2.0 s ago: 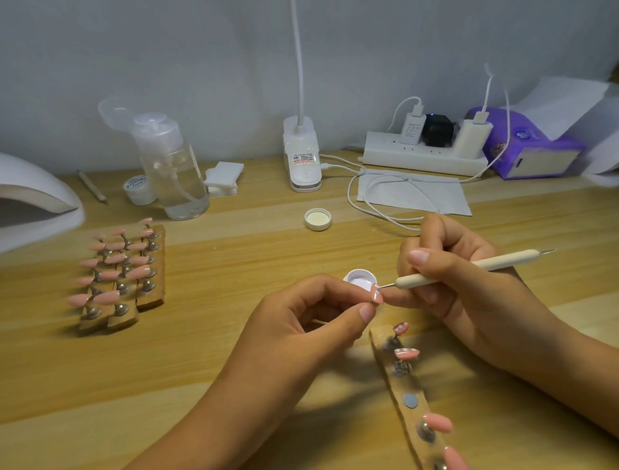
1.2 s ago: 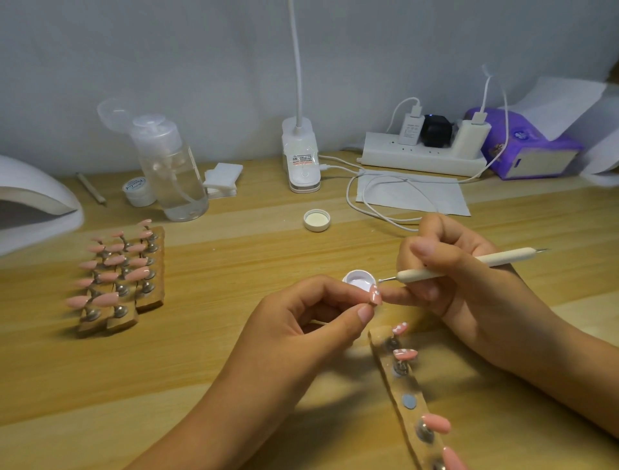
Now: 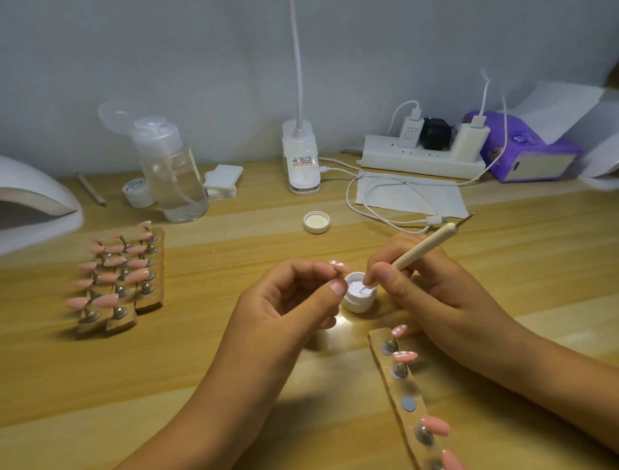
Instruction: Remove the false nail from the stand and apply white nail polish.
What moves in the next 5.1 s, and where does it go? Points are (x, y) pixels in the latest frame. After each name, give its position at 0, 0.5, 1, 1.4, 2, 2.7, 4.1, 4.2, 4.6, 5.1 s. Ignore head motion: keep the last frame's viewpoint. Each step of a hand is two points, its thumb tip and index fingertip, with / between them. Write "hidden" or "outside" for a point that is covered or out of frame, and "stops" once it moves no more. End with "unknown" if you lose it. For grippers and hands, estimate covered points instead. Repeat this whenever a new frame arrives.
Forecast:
cream dotting tool: (416, 253) (447, 229) (473, 266) (468, 270) (466, 275) (465, 275) (439, 232) (455, 245) (476, 271) (471, 278)
pink false nail on metal peg: (339, 266) (341, 269) (365, 288) (370, 292) (370, 294) (371, 294) (337, 265) (339, 265) (369, 294) (372, 298)
left hand: (353, 290)/(349, 277) (347, 292)/(357, 278) (367, 306)/(376, 299) (378, 318)/(376, 310) (375, 320)/(375, 313) (376, 320)/(377, 310) (341, 286)/(352, 271) (343, 289)/(351, 271) (373, 317)/(373, 312) (376, 320)/(372, 317)
right hand: (373, 266)/(363, 281) (408, 240)/(403, 236) (422, 251)/(450, 260) (412, 258)/(442, 270) (414, 266)/(436, 272) (412, 266)/(435, 276) (393, 253)/(377, 250) (402, 247)/(401, 240) (421, 253)/(443, 269) (415, 269)/(440, 276)

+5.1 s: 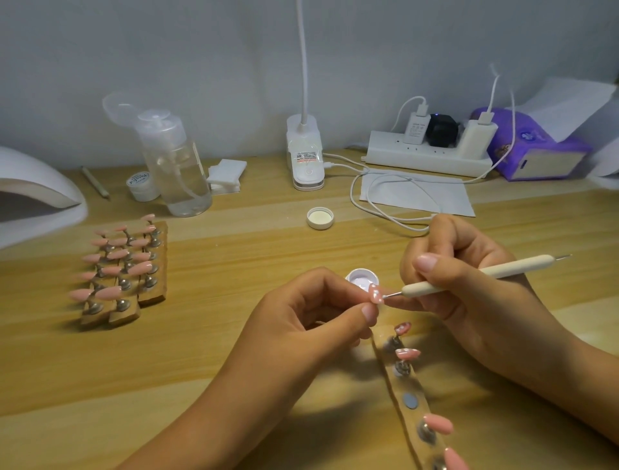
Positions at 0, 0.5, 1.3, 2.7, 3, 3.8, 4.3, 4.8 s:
cream dotting tool: (477, 275) (477, 275) (474, 277) (437, 231) (423, 239) (454, 229) (477, 258) (474, 271)
pink false nail on metal peg: (375, 295) (376, 294) (376, 295) (340, 264) (343, 265) (346, 267) (369, 287) (373, 291)
left hand: (379, 316)/(376, 314) (379, 317)/(375, 314) (381, 317)/(376, 313) (348, 281)/(355, 279) (351, 286)/(353, 281) (351, 287)/(359, 280) (381, 308)/(376, 298) (382, 313)/(377, 305)
right hand: (420, 266)/(445, 273) (418, 266)/(446, 274) (408, 282)/(449, 280) (396, 252)/(375, 247) (382, 262)/(373, 267) (397, 245)/(405, 241) (426, 242)/(458, 260) (415, 263)/(446, 269)

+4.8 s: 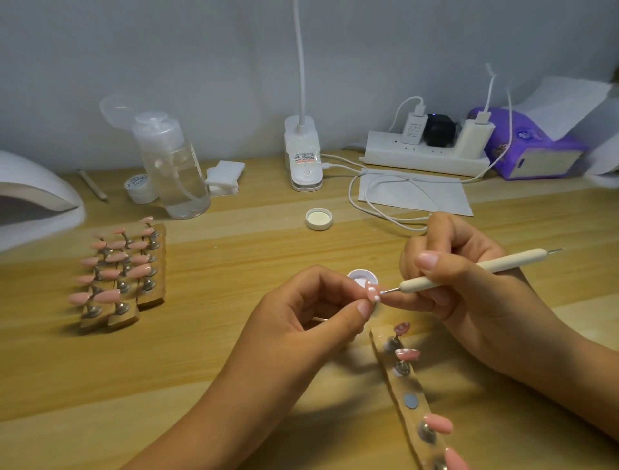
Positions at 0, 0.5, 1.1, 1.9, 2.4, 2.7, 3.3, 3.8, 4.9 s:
cream dotting tool: (472, 270) (470, 272) (468, 272) (463, 261) (475, 234) (473, 233) (474, 226) (436, 220) (451, 224)
pink false nail on metal peg: (372, 292) (372, 292) (372, 292) (369, 288) (389, 320) (427, 385) (417, 388) stops
pink false nail on metal peg: (438, 423) (438, 423) (438, 423) (438, 423) (438, 423) (438, 423) (438, 423) (445, 423) (418, 356)
left hand: (382, 314)/(376, 306) (375, 311)/(376, 308) (375, 312)/(375, 308) (374, 312)/(372, 303) (400, 351)/(385, 349) (431, 398)/(416, 395) (422, 402)/(401, 397) (440, 443)/(453, 422) (415, 377)/(436, 376)
right hand: (413, 263)/(444, 269) (412, 265)/(440, 271) (410, 267)/(436, 272) (406, 257)/(441, 262) (434, 210)/(458, 232) (434, 207)/(454, 230) (449, 185)/(449, 211) (404, 231)/(387, 238) (409, 236)/(405, 237)

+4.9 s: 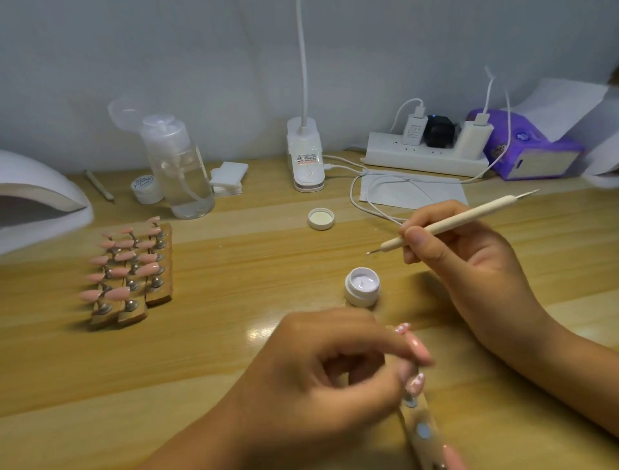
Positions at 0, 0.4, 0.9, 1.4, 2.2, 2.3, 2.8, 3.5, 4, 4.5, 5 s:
cream dotting tool: (450, 223) (463, 224) (475, 254) (474, 260) (472, 264) (471, 265) (469, 264) (469, 265) (478, 238) (422, 239) (416, 247)
pink false nail on metal peg: (418, 348) (384, 291) (379, 292) (382, 293) (387, 300) (387, 301) (388, 300) (388, 300) (363, 271) (339, 254) (345, 260)
left hand: (415, 369)/(435, 368) (382, 317)/(373, 311) (376, 311)/(386, 305) (384, 320)/(392, 303) (391, 321)/(399, 309) (389, 320)/(400, 308) (391, 322)/(397, 309) (390, 322)/(397, 310) (371, 295)/(382, 282) (342, 278)/(348, 263) (348, 281)/(352, 266)
right hand: (409, 235)/(405, 235) (440, 226)/(442, 231) (418, 245)/(438, 249) (415, 247)/(443, 260) (413, 261)/(439, 268) (404, 273)/(440, 270) (412, 259)/(435, 267) (406, 268)/(440, 269) (427, 227)/(417, 228) (379, 261)/(369, 265) (374, 268)/(365, 271)

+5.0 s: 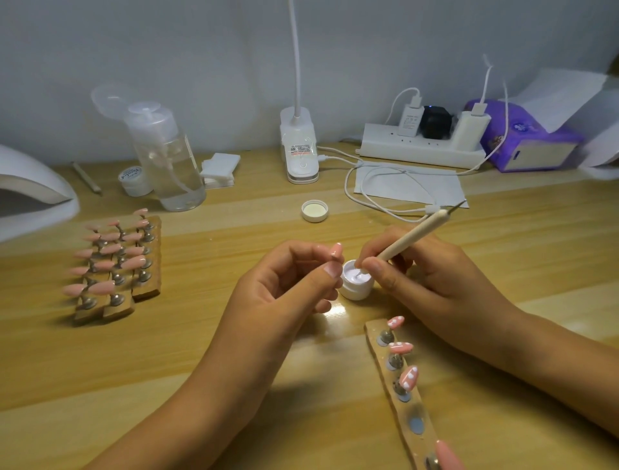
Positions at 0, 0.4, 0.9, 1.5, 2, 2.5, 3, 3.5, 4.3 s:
cream dotting tool: (410, 238) (477, 231) (479, 250) (471, 256) (471, 257) (467, 251) (455, 200) (411, 229) (482, 240)
pink false nail on metal peg: (336, 251) (354, 266) (372, 286) (373, 285) (374, 286) (373, 285) (359, 269) (337, 251) (360, 269)
left hand: (339, 273)/(344, 258) (355, 284)/(359, 275) (376, 301)/(375, 296) (375, 302)/(373, 298) (377, 303)/(373, 295) (376, 300)/(373, 298) (358, 291)/(367, 283) (338, 273)/(346, 255) (361, 288)/(367, 280)
right hand: (367, 260)/(358, 263) (411, 231)/(431, 229) (415, 253)/(434, 254) (404, 259)/(427, 258) (404, 261)/(427, 260) (408, 254)/(428, 254) (415, 218)/(393, 212) (372, 256)/(359, 260) (411, 241)/(437, 232)

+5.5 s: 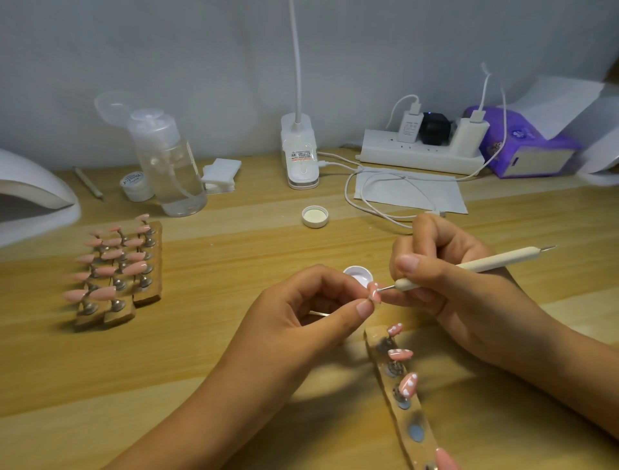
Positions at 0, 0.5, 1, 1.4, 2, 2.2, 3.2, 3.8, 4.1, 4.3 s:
cream dotting tool: (467, 268) (467, 269) (468, 268) (468, 268) (468, 267) (467, 268) (417, 239) (457, 238) (492, 257) (474, 255)
pink false nail on metal peg: (374, 293) (374, 293) (375, 292) (374, 291) (374, 292) (374, 292) (333, 257) (347, 265) (372, 288) (376, 293)
left hand: (375, 315)/(373, 306) (379, 313)/(374, 305) (376, 312)/(373, 305) (374, 314)/(373, 305) (375, 312)/(373, 305) (375, 313)/(376, 304) (336, 280)/(343, 266) (352, 286)/(355, 275) (368, 306)/(375, 298) (374, 309)/(377, 303)
right hand: (400, 264)/(429, 269) (401, 264)/(431, 269) (393, 271)/(431, 269) (399, 265)/(429, 269) (401, 265)/(431, 270) (403, 265)/(432, 272) (372, 259)/(361, 266) (403, 245)/(416, 233) (427, 243)/(450, 248) (414, 239)/(447, 257)

